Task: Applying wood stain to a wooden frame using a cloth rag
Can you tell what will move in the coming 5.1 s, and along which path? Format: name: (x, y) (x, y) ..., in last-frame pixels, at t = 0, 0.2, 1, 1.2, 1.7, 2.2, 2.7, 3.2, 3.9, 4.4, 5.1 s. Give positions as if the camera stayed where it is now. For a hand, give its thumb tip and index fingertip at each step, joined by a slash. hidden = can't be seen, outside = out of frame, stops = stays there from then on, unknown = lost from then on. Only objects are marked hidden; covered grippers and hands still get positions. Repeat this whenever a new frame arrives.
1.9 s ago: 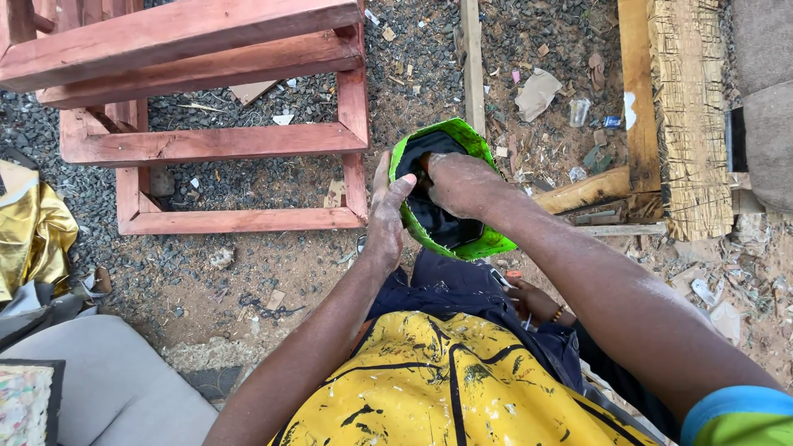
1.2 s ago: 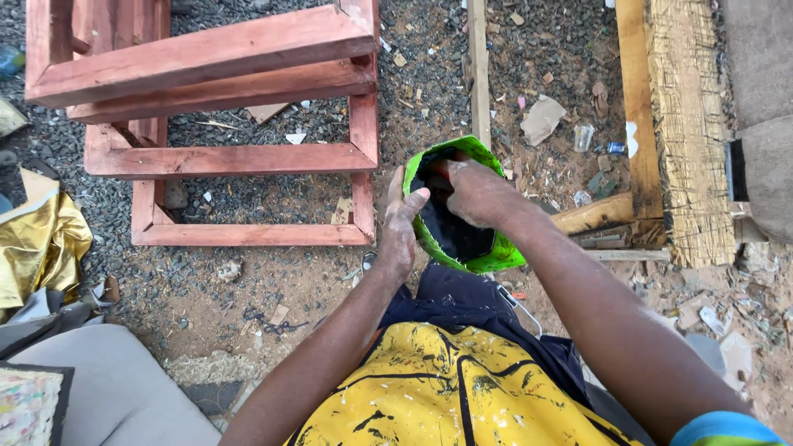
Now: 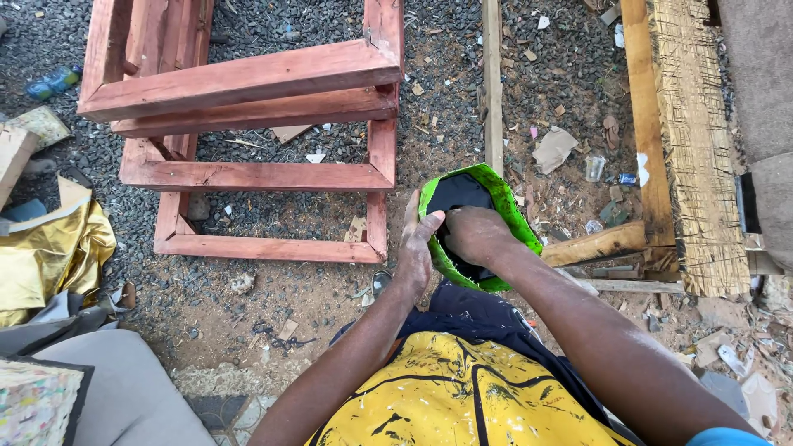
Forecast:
green cut plastic container of dark stain: (476, 227) (475, 226) (483, 227) (484, 227) (487, 221) (486, 217) (485, 216) (491, 218) (493, 221) (495, 223) (500, 222)
stain-soaked dark red rag: (446, 224) (445, 223) (450, 215) (457, 200) (458, 214) (465, 210) (474, 204) (470, 209) (467, 219) (470, 218) (467, 206)
left hand: (448, 213)/(423, 187) (441, 213)/(417, 187) (457, 214)/(430, 185) (460, 212)/(433, 186) (457, 207)/(431, 181) (457, 203)/(430, 179) (453, 202)/(425, 183) (466, 202)/(435, 180) (468, 204)/(438, 181) (471, 206)/(441, 184) (475, 205)/(445, 180)
right hand: (452, 234)/(452, 235) (450, 237)/(453, 235) (456, 235)/(452, 233) (453, 228)/(452, 224) (462, 224)/(469, 224) (481, 237)/(470, 224) (478, 234)/(475, 230) (472, 224)/(460, 224) (481, 236)/(469, 230) (480, 231)/(466, 226) (482, 226)/(462, 216)

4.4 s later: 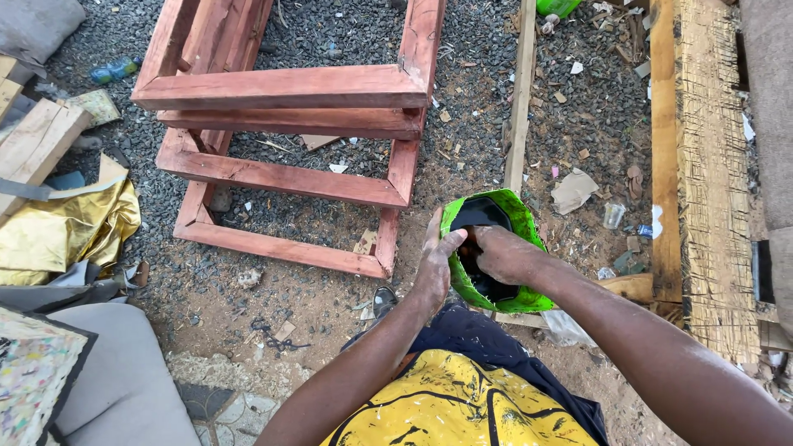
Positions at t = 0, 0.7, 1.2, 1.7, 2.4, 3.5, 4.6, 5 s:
green cut plastic container of dark stain: (494, 250) (499, 249) (502, 251) (507, 248) (516, 248) (520, 255) (497, 234) (492, 233)
stain-soaked dark red rag: (471, 242) (469, 229) (476, 224) (477, 241) (491, 224) (495, 229) (475, 221) (469, 220)
left hand: (471, 230)/(448, 205) (476, 229)/(452, 202) (474, 230)/(451, 205) (483, 226)/(459, 200) (491, 230)/(466, 203) (498, 236)/(473, 207) (468, 221)/(442, 195) (464, 226)/(436, 196)
right hand: (478, 255)/(466, 249) (481, 251)/(464, 239) (483, 250)/(471, 236) (481, 251)/(489, 250) (497, 251)/(494, 240) (498, 261)/(491, 240) (483, 242)/(478, 231) (485, 237)/(481, 227)

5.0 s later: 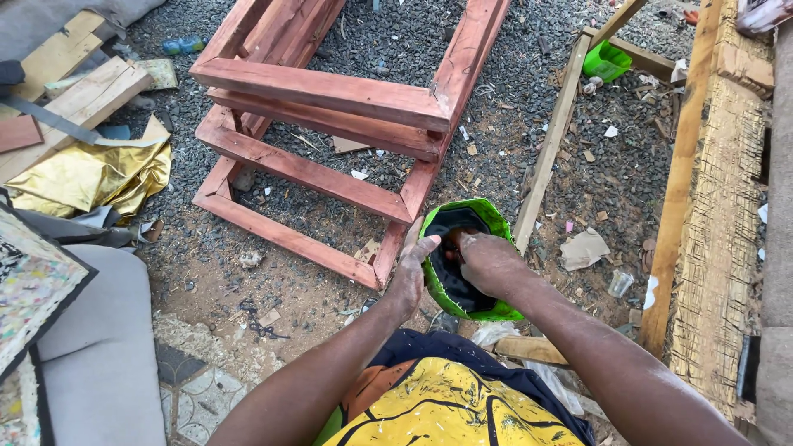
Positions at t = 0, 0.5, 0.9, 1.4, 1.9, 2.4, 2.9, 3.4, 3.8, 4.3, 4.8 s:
green cut plastic container of dark stain: (471, 258) (480, 264) (484, 273) (486, 276) (482, 274) (476, 270) (468, 263) (472, 261) (482, 262) (488, 264) (504, 268)
stain-soaked dark red rag: (455, 243) (456, 259) (460, 258) (461, 259) (460, 256) (455, 263) (444, 257) (453, 244) (468, 242) (467, 256) (492, 249)
left hand: (444, 244)/(428, 213) (451, 248)/(434, 222) (455, 252)/(436, 226) (461, 258)/(441, 230) (456, 257)/(437, 228) (447, 250)/(428, 225) (437, 244)/(418, 222) (443, 240)/(424, 219) (457, 244)/(437, 221) (464, 244)/(444, 220) (475, 249)/(453, 226)
right hand: (465, 262)/(465, 253) (465, 276)/(471, 271) (465, 279)/(469, 271) (466, 281)/(467, 271) (469, 276)/(467, 266) (462, 281)/(466, 275) (455, 269)/(459, 265) (452, 265)/(463, 259) (470, 278)/(465, 249) (479, 279)/(474, 264) (490, 277)/(472, 257)

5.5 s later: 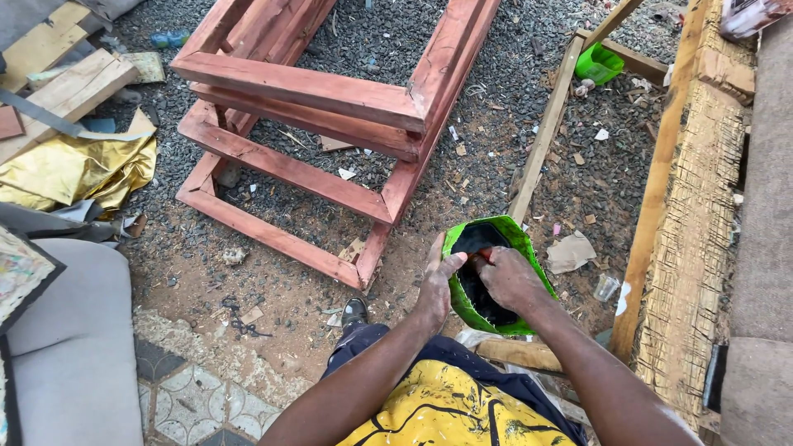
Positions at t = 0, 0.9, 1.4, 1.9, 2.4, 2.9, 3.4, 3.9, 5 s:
green cut plastic container of dark stain: (494, 274) (518, 273) (527, 271) (532, 276) (529, 279) (533, 274) (536, 221) (539, 134) (587, 22)
stain-soaked dark red rag: (481, 259) (499, 260) (508, 262) (527, 266) (523, 257) (536, 251) (553, 197) (546, 126) (640, 1)
left hand: (468, 255)/(447, 231) (496, 257)/(469, 231) (500, 256)/(474, 231) (516, 261)/(487, 233) (511, 262)/(483, 235) (513, 259)/(487, 233) (517, 205)/(497, 184) (524, 110)/(504, 108) (570, 3)/(544, 14)
right hand: (469, 257)/(475, 269) (504, 286)/(497, 273) (516, 293)/(502, 276) (508, 257)/(504, 258) (498, 268)/(507, 275) (518, 256)/(523, 261) (533, 200)/(538, 205) (548, 138)/(539, 127) (628, 14)/outside

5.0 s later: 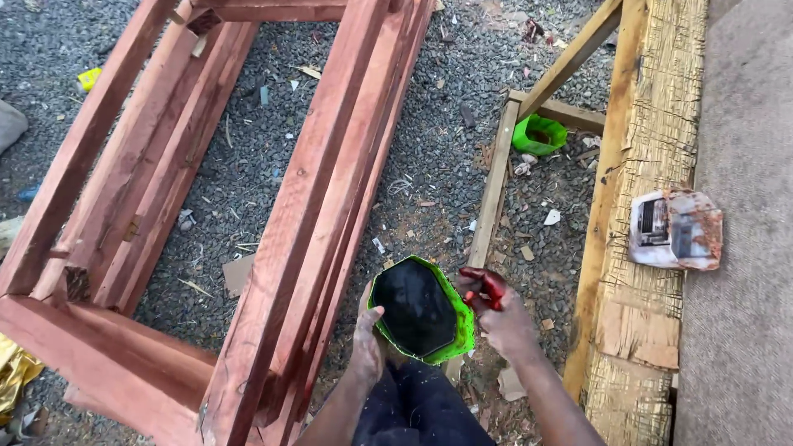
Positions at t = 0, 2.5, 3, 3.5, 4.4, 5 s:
green cut plastic container of dark stain: (420, 310) hidden hidden (382, 284) (367, 379) outside
stain-soaked dark red rag: (484, 287) (405, 77) (373, 177) (380, 153) (350, 243) (317, 356)
right hand: (468, 310)/(462, 274) (397, 77)/(395, 79) (362, 180)/(365, 177) (373, 161)/(372, 152) (343, 247)/(342, 241) (309, 361)/(309, 354)

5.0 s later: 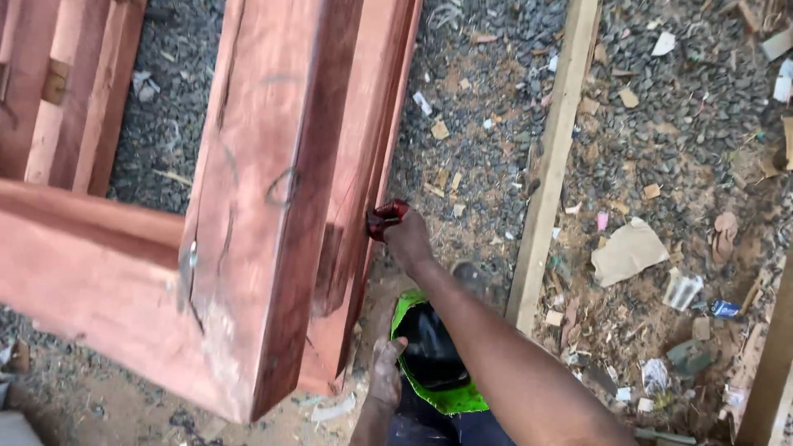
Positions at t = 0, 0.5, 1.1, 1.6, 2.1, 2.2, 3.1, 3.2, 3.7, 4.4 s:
green cut plastic container of dark stain: (437, 353) (437, 415) (454, 416) (451, 423) (465, 430) (469, 430) outside outside outside outside
stain-soaked dark red rag: (385, 219) (370, 350) (447, 374) (441, 392) (447, 391) (457, 383) (471, 423) (477, 430) outside outside
left hand: (405, 339)/(394, 303) (401, 405)/(390, 365) (414, 415)/(402, 365) (412, 424)/(398, 371) (425, 430)/(411, 379) (428, 429)/(413, 380) outside/(430, 406) outside/(435, 418) outside outside
right hand: (374, 230)/(373, 217) (364, 365)/(359, 356) (454, 401)/(445, 378) (440, 404)/(440, 404) (450, 407)/(454, 406) (463, 413)/(457, 394) (464, 431)/(470, 433) (469, 443)/(473, 439) outside outside

